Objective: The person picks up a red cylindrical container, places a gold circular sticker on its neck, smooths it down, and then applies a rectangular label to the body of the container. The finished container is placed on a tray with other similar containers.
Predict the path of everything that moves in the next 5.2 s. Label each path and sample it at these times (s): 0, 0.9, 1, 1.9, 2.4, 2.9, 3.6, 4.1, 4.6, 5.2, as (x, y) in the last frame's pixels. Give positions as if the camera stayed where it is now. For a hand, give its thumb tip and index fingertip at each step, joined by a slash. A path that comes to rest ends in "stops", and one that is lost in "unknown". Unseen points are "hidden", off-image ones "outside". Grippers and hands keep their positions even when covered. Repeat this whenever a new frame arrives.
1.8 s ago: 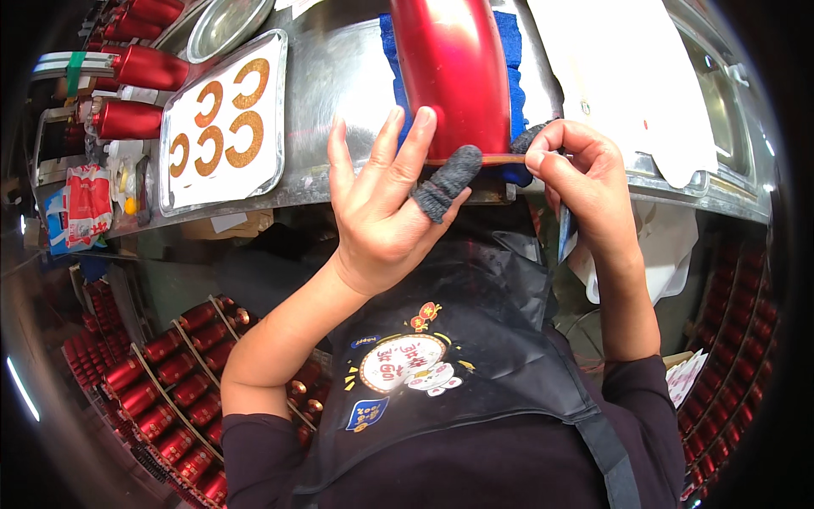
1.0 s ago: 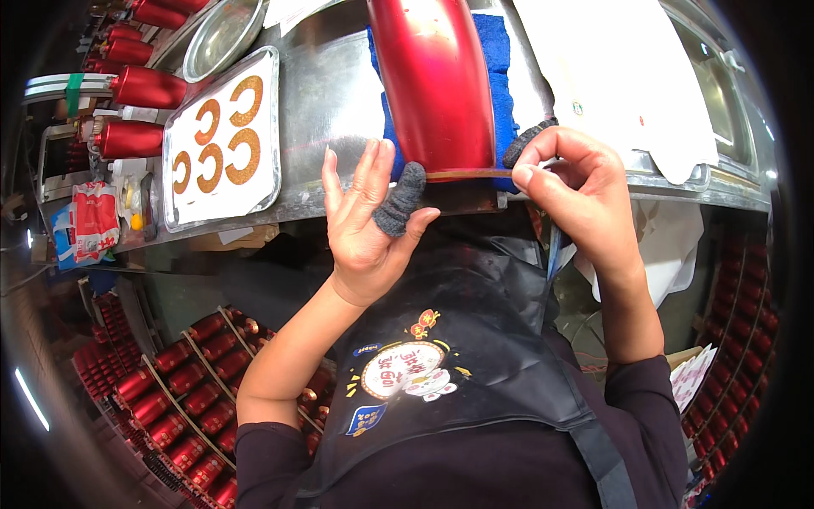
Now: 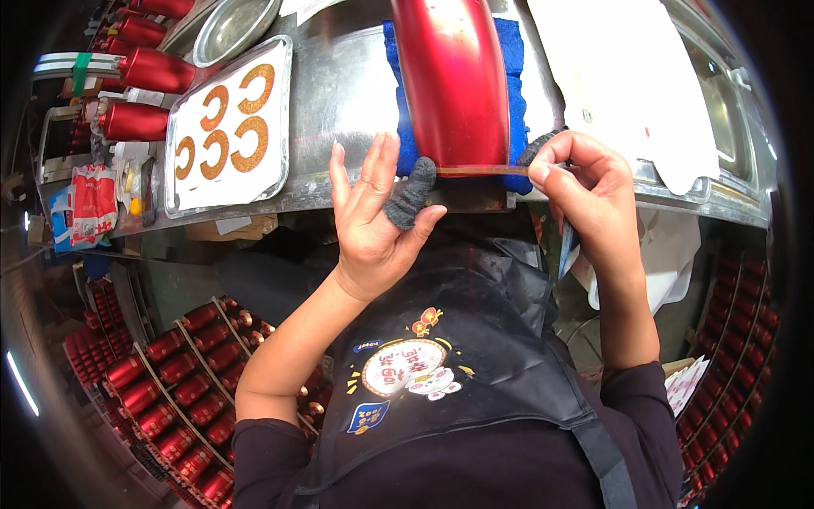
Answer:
red cylindrical bottle: (452, 70) (449, 71) (450, 70) (448, 62) (449, 72) (444, 72) (446, 69) (437, 72) (432, 77) (430, 77)
thin gold strip decal: (474, 169) (467, 171) (468, 171) (468, 173) (468, 174) (459, 174) (480, 177) (460, 181) (428, 183) (431, 181)
blue squeegee card: (566, 249) (549, 249) (552, 249) (550, 237) (485, 253) (492, 250) (479, 258) (492, 257) (480, 254) (480, 256)
left hand: (438, 210)/(426, 176) (446, 194)/(425, 136) (444, 199)/(424, 145) (472, 183)/(466, 160) (438, 218)/(422, 176) (445, 213)/(424, 155) (439, 173)/(412, 119) (434, 175)/(408, 126) (433, 235)/(412, 181) (431, 226)/(412, 181)
right hand: (533, 168)/(536, 172) (512, 174)/(519, 178) (515, 175)/(522, 179) (516, 171)/(519, 172) (466, 178)/(514, 135) (472, 166)/(507, 139) (458, 175)/(509, 106) (486, 167)/(504, 102) (451, 175)/(499, 101) (467, 166)/(495, 105)

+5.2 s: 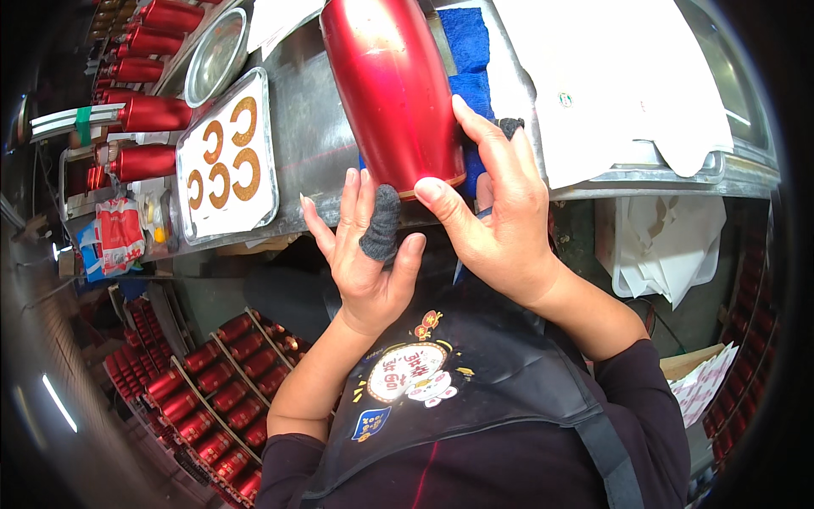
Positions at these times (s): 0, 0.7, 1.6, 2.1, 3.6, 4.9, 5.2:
red cylindrical bottle: (392, 89) (378, 77) (394, 73) (418, 69) (417, 67) (414, 79) (415, 78)
thin gold strip decal: (408, 195) (429, 172) (414, 184) (453, 173) (441, 182) (442, 190) (443, 192)
clear label with gold lettering: hidden (560, 105) (560, 105) (560, 105) (560, 105) (630, 47) (626, 47)
blue squeegee card: (460, 267) (489, 261) (500, 238) hidden hidden (662, 59) (676, 135)
left hand: (418, 237)/(393, 195) (437, 205)/(438, 181) (438, 167)/(391, 111) (435, 160)/(368, 103) (463, 171)/(420, 105) (447, 185)/(376, 119) (448, 186)/(376, 119)
right hand: (440, 176)/(462, 107) (499, 185)/(486, 135) (485, 216)/(450, 193) (469, 213)/(427, 197) (497, 236)/(456, 207) (638, 16)/(661, 23) (644, 87)/(663, 76)

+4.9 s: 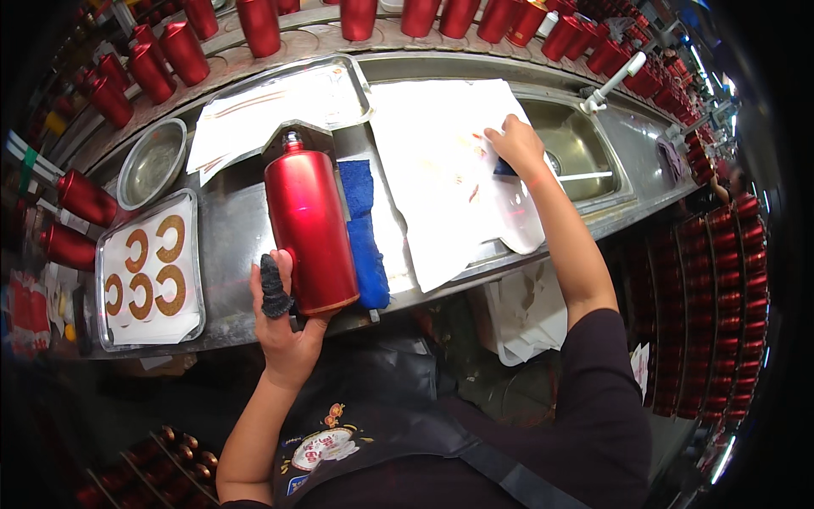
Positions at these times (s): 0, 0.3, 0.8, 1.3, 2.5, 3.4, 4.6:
clear label with gold lettering: (478, 165) (472, 168) (490, 155) (487, 161) (516, 151) (334, 184) (340, 224)
blue squeegee card: (505, 167) (517, 225) (544, 174) (580, 168) (551, 170) (435, 240) (419, 311)
left hand: (333, 304)/(282, 256) (334, 304)/(282, 256) (331, 307)/(282, 258) (332, 311)/(281, 259) (340, 306)/(289, 247) (268, 191)/(255, 194) (321, 251)/(302, 195)
right hand: (486, 137)/(507, 135) (486, 197)/(504, 182) (534, 141)/(545, 133) (558, 134)/(562, 149) (528, 132)/(531, 140) (377, 146)/(368, 171) (379, 252)/(382, 262)

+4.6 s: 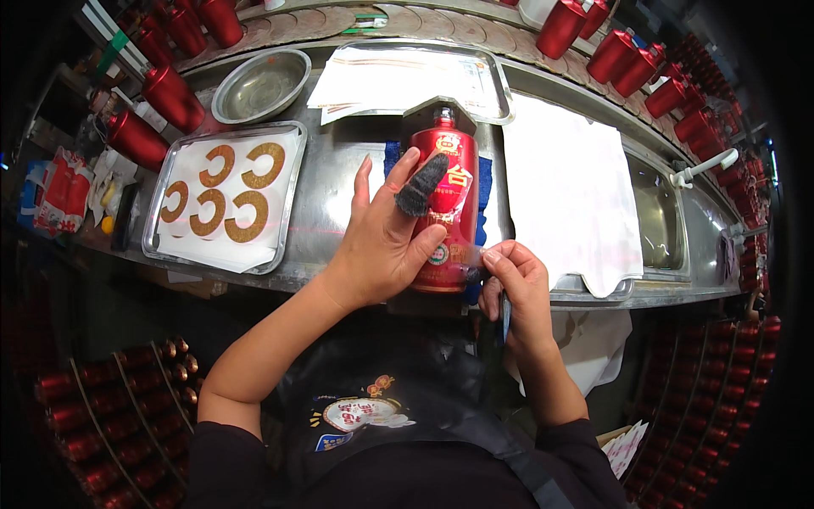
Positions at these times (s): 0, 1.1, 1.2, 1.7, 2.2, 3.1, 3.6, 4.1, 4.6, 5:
blue squeegee card: (505, 316) (496, 294) (497, 293) (503, 290) (508, 291) hidden hidden (508, 295) (515, 302) (515, 298)
left hand: (441, 231)/(441, 173) (425, 249)/(400, 174) (426, 251)/(397, 176) (433, 262)/(393, 181) (433, 268)/(386, 182) (429, 259)/(385, 181) (430, 256)/(382, 174) (436, 249)/(432, 166) (430, 261)/(430, 169) (429, 270)/(430, 172)
right hand: (489, 250)/(486, 261) (462, 252)/(475, 179) (461, 254)/(474, 179) (456, 246)/(469, 165) (458, 246)/(470, 166) (454, 262)/(463, 181) (457, 254)/(462, 180) (461, 244)/(462, 176) (460, 268)/(465, 183) (456, 269)/(465, 179)

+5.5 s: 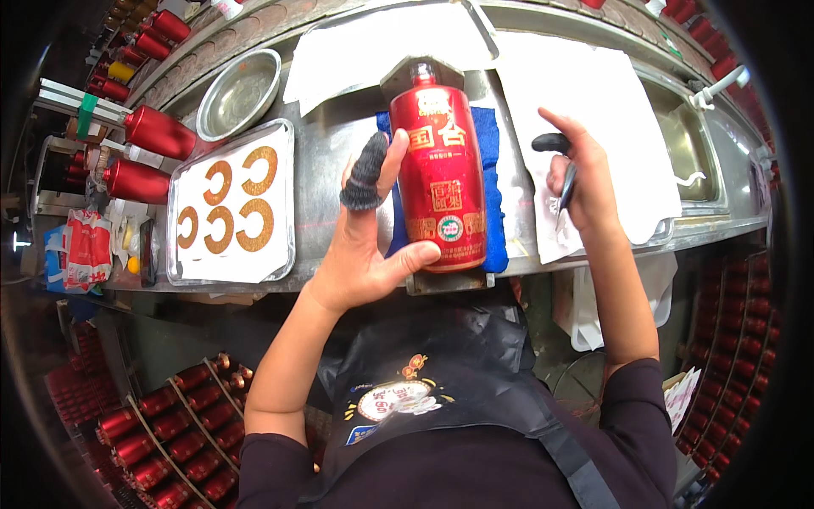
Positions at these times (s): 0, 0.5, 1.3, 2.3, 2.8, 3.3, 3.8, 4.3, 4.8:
thin gold strip decal: (455, 266) (462, 268) (468, 273) (456, 268) (449, 266) (447, 268) (446, 265) (449, 265) (433, 264)
clear label with gold lettering: (443, 176) (451, 177) (457, 177) (449, 172) (449, 172) (435, 175) (409, 178) (432, 174) (465, 179)
blue squeegee card: (566, 191) (457, 119) (489, 128) (420, 304) (446, 79) (507, 231) (512, 229) (497, 200) (470, 257)
left hand: (441, 257)/(400, 143) (451, 261)/(391, 147) (459, 266)/(391, 145) (386, 260)/(349, 182) (439, 292)/(371, 175) (467, 273)/(397, 169) (465, 272)/(382, 166) (453, 261)/(381, 167) (470, 257)/(434, 179)
right hand: (543, 130)/(533, 112) (458, 127)/(441, 95) (477, 111)/(479, 86) (442, 301)/(435, 305) (452, 116)/(442, 98) (494, 220)/(507, 214) (508, 210)/(521, 212) (484, 184)/(495, 171) (470, 261)/(477, 246)

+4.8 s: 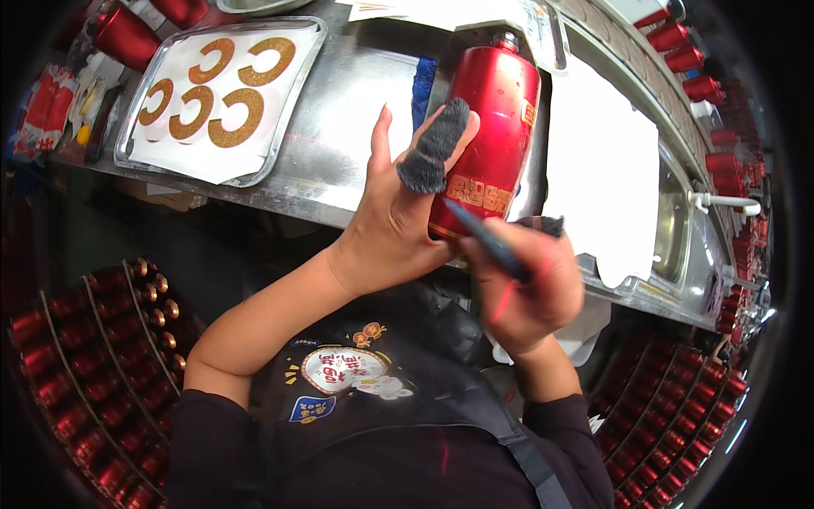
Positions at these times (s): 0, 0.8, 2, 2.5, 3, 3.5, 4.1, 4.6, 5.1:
red cylindrical bottle: (491, 137) (488, 132) (488, 139) (482, 141) (482, 140) (473, 136) (476, 138) (482, 140) (502, 143)
thin gold strip decal: (444, 230) hidden (458, 232) (457, 238) (444, 234) (446, 233) (454, 234) (462, 223) (483, 217)
clear label with gold lettering: (515, 159) (515, 149) (517, 157) (506, 158) (483, 143) (457, 133) (462, 137) (482, 140) (505, 144)
blue squeegee card: (485, 238) (461, 237) (510, 236) (538, 137) (501, 228) (523, 230) (552, 153) (580, 166) (519, 229)
left hand: (474, 238)/(491, 144) (448, 233)/(425, 175) (447, 257)/(429, 149) (470, 243)/(475, 151) (452, 238)/(440, 134) (436, 235)/(443, 157) (462, 125)/(462, 87) (477, 24)/(454, 47) (528, 27)/(497, 30)
right hand: (479, 243)/(500, 230) (467, 246)/(468, 223) (507, 253)/(522, 236) (539, 139)/(552, 135) (506, 175)/(516, 159) (515, 231)/(518, 232) (528, 148)/(542, 149) (590, 155)/(591, 150) (466, 229)/(538, 155)

